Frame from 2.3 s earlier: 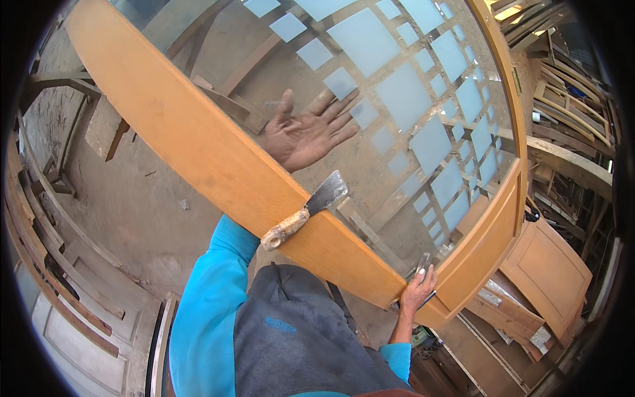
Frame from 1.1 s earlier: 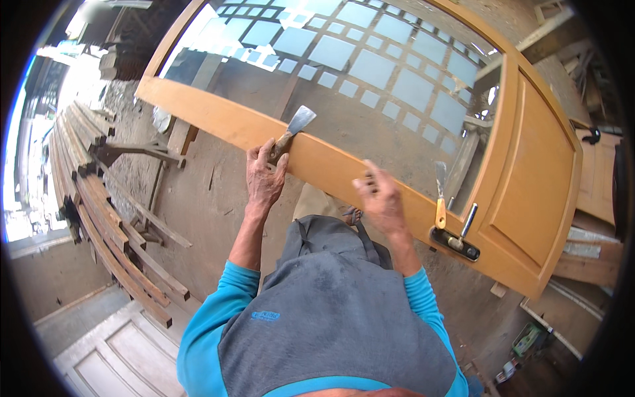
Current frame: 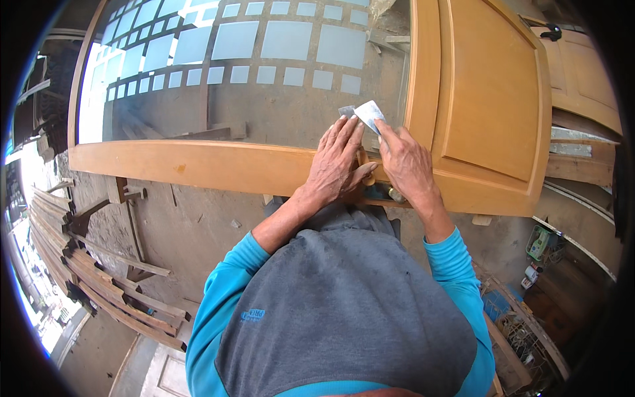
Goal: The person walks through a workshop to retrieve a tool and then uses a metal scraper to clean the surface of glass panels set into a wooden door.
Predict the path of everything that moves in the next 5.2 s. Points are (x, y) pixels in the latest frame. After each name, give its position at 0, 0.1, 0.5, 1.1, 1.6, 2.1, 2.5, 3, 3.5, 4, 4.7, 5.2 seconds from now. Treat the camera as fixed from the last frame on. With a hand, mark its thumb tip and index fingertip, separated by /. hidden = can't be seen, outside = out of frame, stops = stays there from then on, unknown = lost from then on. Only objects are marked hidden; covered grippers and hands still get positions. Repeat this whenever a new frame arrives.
wide metal scraper with worn wooden handle: (382, 132) (386, 130) (392, 118) (389, 113) (388, 111) (403, 103) (395, 113) (387, 110) (386, 86) (385, 87) (381, 92) (378, 94)
left hand: (370, 164)/(359, 125) (380, 161)/(368, 119) (389, 146)/(373, 106) (389, 146)/(369, 106) (386, 142)/(368, 107) (380, 144)/(366, 108) (359, 141)/(347, 106) (358, 108)/(333, 76) (352, 112)/(344, 84) unknown
right hand: (384, 141)/(381, 121) (386, 137)/(383, 117) (391, 124)/(386, 108) (392, 120)/(383, 103) (392, 119)/(382, 102) (400, 109)/(400, 89) (399, 119)/(402, 104) (390, 113)/(390, 94) (384, 89)/(383, 69) (384, 89)/(381, 68) (380, 92)/(380, 71) (379, 95)/(376, 73)

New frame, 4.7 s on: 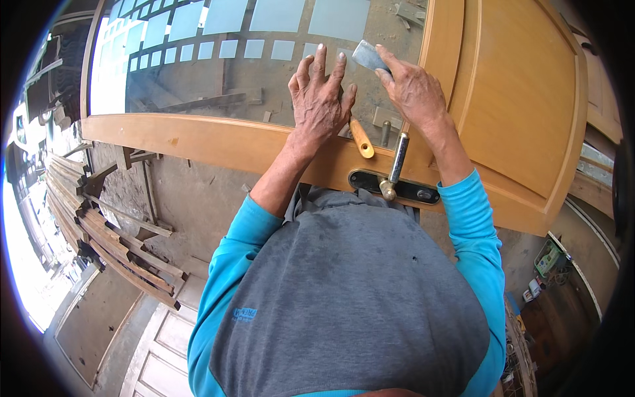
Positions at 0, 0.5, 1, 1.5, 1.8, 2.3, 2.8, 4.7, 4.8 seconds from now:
wide metal scraper with worn wooden handle: (385, 69) (381, 71) (385, 75) (388, 82) (370, 95) (367, 95) (360, 98) (348, 95) (348, 96)
narrow scraper with yellow handle: (351, 120) (350, 129) (349, 129) (347, 133) (350, 129) (359, 139) stops
left hand: (351, 90)/(340, 57) (351, 105)/(342, 71) (349, 105)/(341, 72) (349, 108)/(341, 73) (343, 105)/(332, 73) (336, 82)/(343, 91) (332, 84)/(340, 94) (320, 75)/(332, 89) (320, 75)/(332, 89)
right hand: (381, 69)/(383, 45) (380, 72)/(379, 48) (382, 76)/(381, 50) (383, 87)/(385, 60) (366, 100)/(364, 75) (360, 101)/(356, 79) (357, 105)/(352, 82) (341, 103)/(345, 80) (342, 102)/(345, 80)

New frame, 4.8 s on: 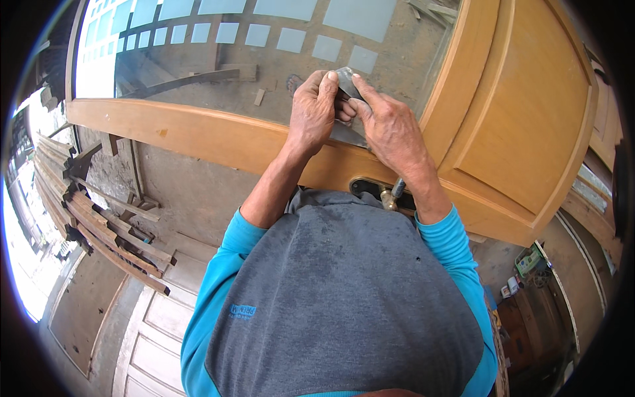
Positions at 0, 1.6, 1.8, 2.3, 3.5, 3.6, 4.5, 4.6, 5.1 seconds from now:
wide metal scraper with worn wooden handle: (360, 97) (433, 90) (430, 91) (407, 70) (324, 57) (325, 56) (326, 42) (326, 42) (331, 40)
left hand: (332, 71)/(344, 87) (339, 86)/(319, 52) (343, 86)/(321, 49) (285, 54)/(262, 21) (128, 8)/(113, 11) (130, 9)/(114, 11) (133, 6)/(117, 7) stops
right hand: (353, 105)/(359, 79) (429, 98)/(440, 73) (428, 99)/(440, 76) (399, 82)/(414, 64) (313, 65)/(341, 45) (314, 64)/(340, 45) (315, 48)/(339, 30) (316, 48)/(340, 29) (323, 47)/(344, 27)

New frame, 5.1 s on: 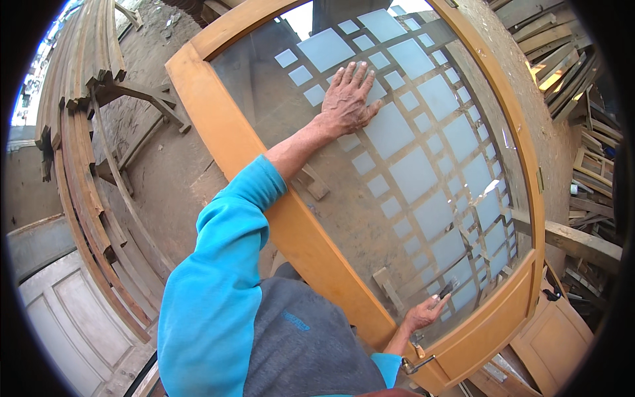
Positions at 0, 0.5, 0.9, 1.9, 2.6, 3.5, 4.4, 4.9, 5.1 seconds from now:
wide metal scraper with worn wooden handle: (442, 295) (442, 296) (441, 295) (438, 291) (428, 298) (419, 300) (407, 298) stops
left hand: (377, 101)/(368, 70) (318, 70)/(309, 54) (289, 58)/(287, 49) (308, 81)/(300, 61) (320, 106)/(308, 81) (320, 106)/(306, 78) (325, 107)/(310, 79) (330, 111)/(311, 81) (330, 111)/(311, 82)
right hand: (437, 297)/(450, 292) (437, 296)/(450, 294) (436, 297)/(451, 293) (433, 293)/(447, 288) (421, 301)/(436, 295) (411, 305)/(429, 297) (401, 304)/(417, 294) (397, 302)/(413, 292) (395, 302)/(412, 291)

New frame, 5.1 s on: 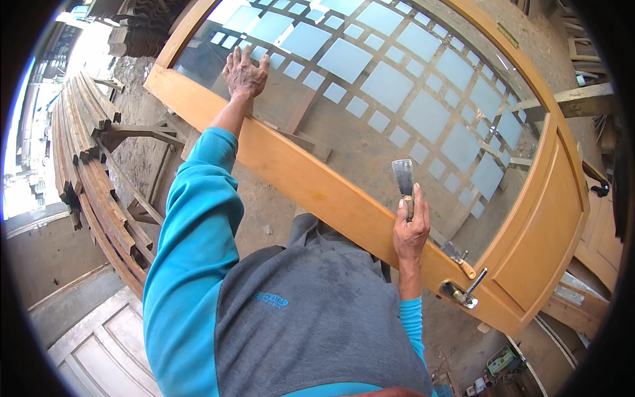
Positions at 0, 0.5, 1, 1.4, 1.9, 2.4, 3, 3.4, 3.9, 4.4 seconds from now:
wide metal scraper with worn wooden handle: (407, 195) (375, 175) (356, 161) (341, 138) (350, 135) (361, 148) (366, 153) (364, 153) (361, 147) (353, 139)
left hand: (266, 57)/(246, 46) (315, 93)/(291, 58) (300, 86)/(296, 61) (296, 108)/(297, 85) (246, 192)/(250, 200) (292, 120)/(318, 119) (293, 107)/(323, 99) (292, 101)/(321, 98) (287, 137)/(302, 138) (239, 171)/(244, 175)
right hand: (401, 203)/(415, 184) (373, 184)/(385, 166) (350, 171)/(365, 151) (342, 150)/(349, 128) (347, 145)/(355, 123) (357, 158)/(370, 136) (357, 166)/(374, 144) (356, 165)/(372, 142) (356, 160)/(368, 135) (350, 150)/(360, 129)

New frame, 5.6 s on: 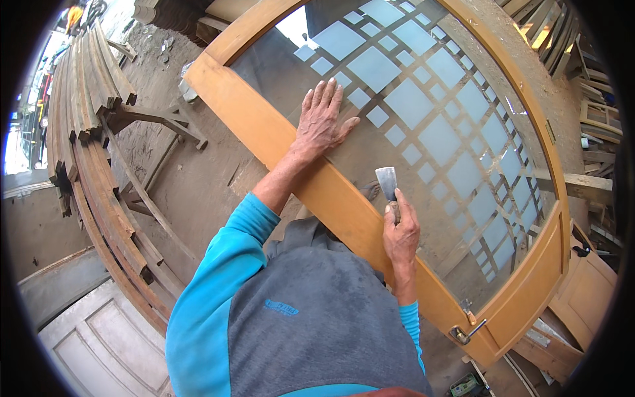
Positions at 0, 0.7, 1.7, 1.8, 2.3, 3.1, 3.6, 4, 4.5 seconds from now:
wide metal scraper with worn wooden handle: (392, 200) (400, 202) (403, 187) (397, 190) (398, 190) (406, 190) (393, 192) stops
left hand: (355, 120)/(338, 86) (321, 64)/(299, 44) (325, 57)/(316, 51) (324, 57)/(315, 51) (322, 58)/(314, 51) (323, 58)/(316, 50) (317, 57)/(309, 49) stops
right hand: (390, 210)/(400, 189) (397, 211)/(411, 190) (400, 196)/(410, 178) (398, 198)/(406, 179) (394, 199)/(404, 182) (402, 197)/(411, 182) (389, 200)/(400, 183) stops

